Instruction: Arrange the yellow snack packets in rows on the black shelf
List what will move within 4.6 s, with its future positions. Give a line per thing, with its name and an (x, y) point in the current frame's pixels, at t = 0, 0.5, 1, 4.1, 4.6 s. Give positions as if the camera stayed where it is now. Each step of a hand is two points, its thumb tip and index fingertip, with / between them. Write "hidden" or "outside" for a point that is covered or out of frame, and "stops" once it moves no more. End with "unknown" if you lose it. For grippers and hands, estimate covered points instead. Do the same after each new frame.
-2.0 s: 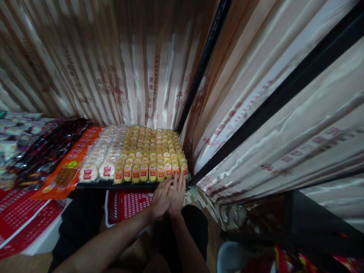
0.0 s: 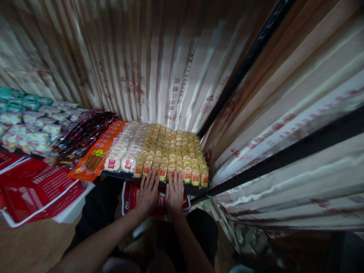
left hand: (157, 190)/(160, 178) (154, 189)/(156, 176) (145, 177)/(142, 164) (143, 195)/(149, 196) (126, 197)/(132, 195)
right hand: (169, 186)/(170, 174) (163, 182)/(166, 171) (159, 169)/(167, 160) (147, 185)/(145, 187) (134, 194)/(136, 194)

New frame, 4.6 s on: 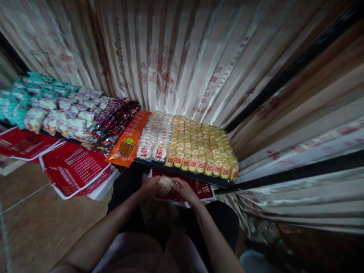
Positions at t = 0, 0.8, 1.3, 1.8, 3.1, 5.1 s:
round white cake in clear wrapper with red label: (165, 184) (158, 180) (154, 177) (153, 160) (159, 157) (159, 156)
left hand: (160, 185)/(164, 184) (150, 186)/(159, 180) (148, 180)/(150, 175) (147, 162)/(148, 158) (155, 159)/(153, 151) (170, 166)/(171, 164)
right hand: (170, 184)/(169, 183) (164, 182)/(165, 176) (158, 180)/(162, 175) (161, 172)/(161, 165) (174, 176)/(172, 170) unknown

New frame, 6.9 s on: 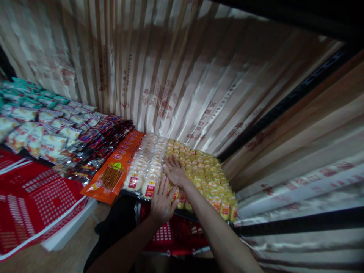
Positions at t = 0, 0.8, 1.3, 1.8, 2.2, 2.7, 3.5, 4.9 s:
left hand: (177, 199)/(176, 187) (178, 198)/(177, 184) (178, 198)/(177, 184) (179, 198)/(177, 184) (177, 197)/(177, 183) (178, 197)/(177, 183) (174, 200)/(172, 186) (185, 209)/(187, 196)
right hand: (164, 165)/(165, 159) (164, 162)/(168, 156) (164, 158)/(168, 153) (165, 156)/(168, 152) (165, 151)/(169, 146) (166, 152)/(169, 147) (204, 188)/(199, 176) (196, 216)/(189, 204)

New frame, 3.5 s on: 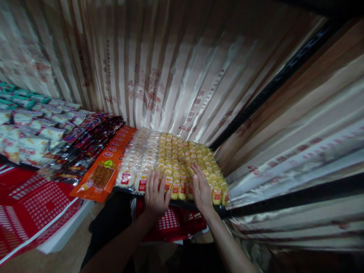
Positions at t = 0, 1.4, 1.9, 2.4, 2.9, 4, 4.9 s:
left hand: (168, 191)/(165, 177) (179, 198)/(180, 186) (180, 197)/(179, 187) stops
right hand: (196, 176)/(191, 166) (188, 203)/(182, 193) (174, 172)/(172, 162) (169, 167)/(168, 159) (165, 158)/(167, 152) (181, 175)/(182, 162) (174, 156)/(178, 151)

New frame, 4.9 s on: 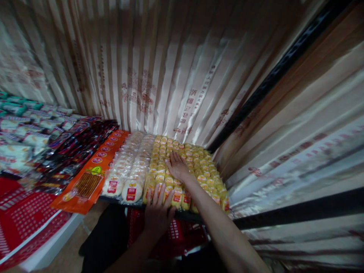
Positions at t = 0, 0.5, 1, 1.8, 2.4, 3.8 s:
left hand: (174, 206)/(172, 191) (174, 204)/(173, 191) (174, 204)/(173, 191) (173, 204)/(172, 191) (172, 205)/(167, 189) (178, 215)/(185, 204)
right hand: (166, 160)/(171, 154) (167, 155)/(173, 150) (164, 148)/(169, 143) (176, 146)/(178, 143) (195, 214)/(189, 201) (203, 216)/(197, 205)

